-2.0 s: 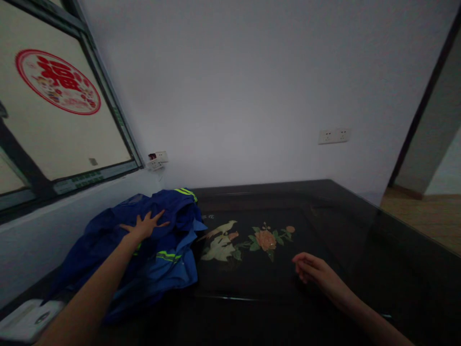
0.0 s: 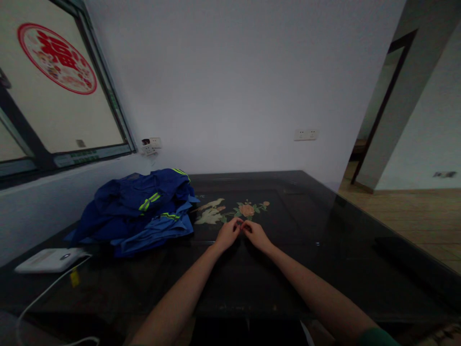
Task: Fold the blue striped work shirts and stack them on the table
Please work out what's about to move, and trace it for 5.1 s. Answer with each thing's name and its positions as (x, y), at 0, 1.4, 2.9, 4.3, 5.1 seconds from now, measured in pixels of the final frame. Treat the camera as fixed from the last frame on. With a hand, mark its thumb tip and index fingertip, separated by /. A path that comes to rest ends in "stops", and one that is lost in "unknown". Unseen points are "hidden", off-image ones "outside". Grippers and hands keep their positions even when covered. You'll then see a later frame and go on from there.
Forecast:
left hand: (239, 227)/(244, 224) (239, 229)/(246, 227) (240, 229)/(246, 228) (186, 221)/(187, 214) (160, 192)/(155, 193)

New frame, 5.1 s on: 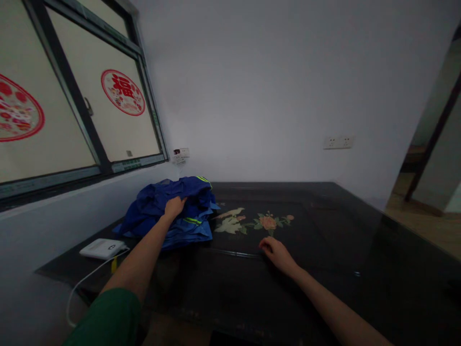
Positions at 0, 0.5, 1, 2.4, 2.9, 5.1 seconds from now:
blue work shirt with reflective stripes: (175, 197) (197, 178) (251, 208) (269, 279) (282, 285) (295, 211)
left hand: (186, 197)/(182, 198) (201, 133)/(205, 137) (221, 117)/(228, 108) (255, 255)/(267, 246) (248, 242)/(253, 241) (221, 64)/(216, 78)
right hand: (264, 247)/(259, 248) (256, 236)/(254, 225) (274, 220)/(272, 199) (314, 277)/(302, 267) (351, 264)/(341, 256) outside/(373, 4)

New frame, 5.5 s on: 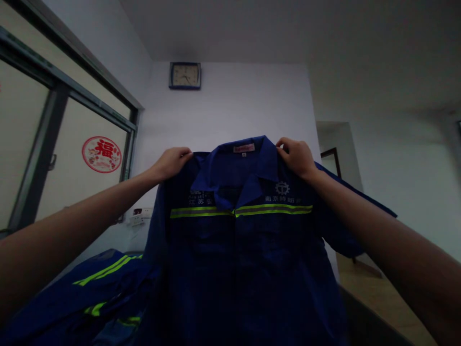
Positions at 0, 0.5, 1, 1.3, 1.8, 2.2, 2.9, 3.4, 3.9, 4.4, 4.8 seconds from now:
blue work shirt with reflective stripes: (245, 264) (239, 243) (241, 282) (236, 344) outside outside outside outside outside outside outside
left hand: (193, 155)/(191, 162) (174, 123)/(165, 115) (206, 184)/(208, 189) (211, 249)/(210, 242) (223, 302)/(220, 290) (219, 278)/(223, 274) (226, 276)/(225, 276) (227, 283)/(229, 278) (208, 283)/(210, 275) (173, 331)/(187, 306) (164, 297)/(163, 297)
right hand: (276, 148)/(274, 148) (290, 115)/(294, 112) (265, 179)/(264, 180) (253, 247)/(250, 243) (247, 305)/(247, 292) (246, 302)/(245, 290) (224, 286)/(228, 282) (229, 289)/(228, 283) (228, 288)/(227, 279) (223, 294)/(220, 287) (227, 294)/(224, 288)

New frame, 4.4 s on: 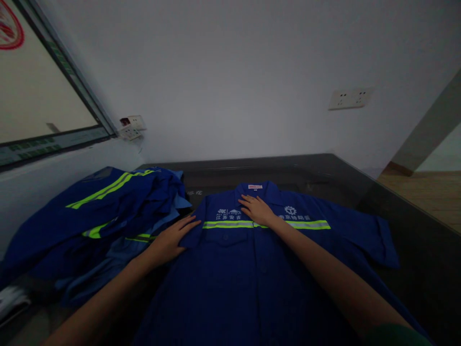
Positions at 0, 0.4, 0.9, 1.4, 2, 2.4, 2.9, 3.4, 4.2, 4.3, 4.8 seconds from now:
blue work shirt with reflective stripes: (259, 261) (263, 263) (263, 263) (263, 264) (262, 261) (262, 262) (261, 262) (262, 261) (263, 260) (262, 258) (265, 278)
left hand: (188, 245)/(200, 224) (175, 212)/(177, 210) (164, 212)/(168, 216) (164, 220)/(167, 209) (217, 208)/(218, 199) (217, 208)/(217, 199) (217, 207)/(218, 198) (217, 208)/(218, 199) (217, 208)/(218, 198) (217, 208)/(218, 198) (181, 212)/(186, 205)
right hand: (241, 210)/(238, 202) (246, 210)/(242, 202) (246, 209)/(242, 201) (246, 209)/(242, 201) (245, 208)/(242, 199) (287, 201)/(286, 193) (287, 202)/(288, 193) (285, 197)/(282, 191) (295, 200)/(294, 194) (295, 204)/(295, 197) (286, 222)/(279, 219)

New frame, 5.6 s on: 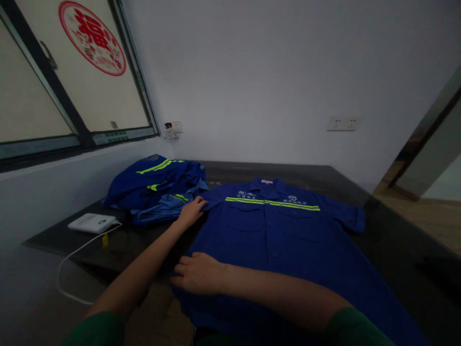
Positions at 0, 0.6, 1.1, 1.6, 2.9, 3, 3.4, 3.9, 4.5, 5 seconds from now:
blue work shirt with reflective stripes: (270, 242) (269, 242) (270, 243) (286, 250) (295, 255) (295, 255) (296, 255) (292, 255) (281, 241) (281, 235)
left hand: (201, 212)/(209, 205) (211, 202)/(204, 193) (210, 192)/(212, 194) (248, 192)/(252, 186) (268, 201)/(272, 196) (268, 201)/(272, 196) (271, 206)/(277, 200) (253, 194)/(258, 187) (248, 187)/(250, 181) (248, 184)/(248, 184)
right hand: (180, 285)/(177, 285) (179, 279)/(174, 284) (187, 279)/(173, 281) (238, 279)/(233, 286) (288, 322)/(275, 325) (288, 322)/(275, 325) (298, 329)/(278, 330) (286, 205)/(283, 199) (282, 189)/(280, 174) (279, 204)/(276, 197)

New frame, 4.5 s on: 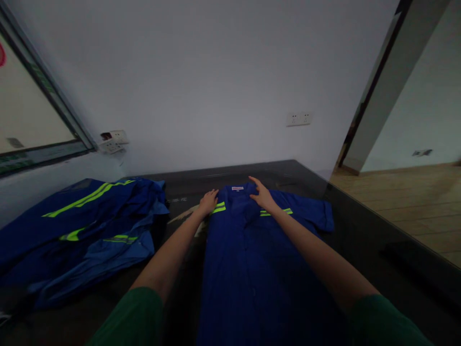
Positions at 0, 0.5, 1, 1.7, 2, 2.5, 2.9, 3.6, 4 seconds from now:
left hand: (217, 199)/(219, 192) (218, 194)/(217, 194) (215, 193)/(217, 190) (236, 207)/(236, 196) (236, 206)/(235, 197) (228, 208)/(227, 201) (223, 205)/(219, 198) (224, 200)/(223, 193) (216, 202)/(216, 193)
right hand: (252, 197)/(247, 181) (251, 218)/(247, 210) (263, 221)/(258, 218) (260, 209)/(259, 205) (265, 206)/(260, 200) (236, 225)/(235, 221) (238, 228)/(238, 224) (225, 233)/(223, 222) (228, 232)/(224, 222)

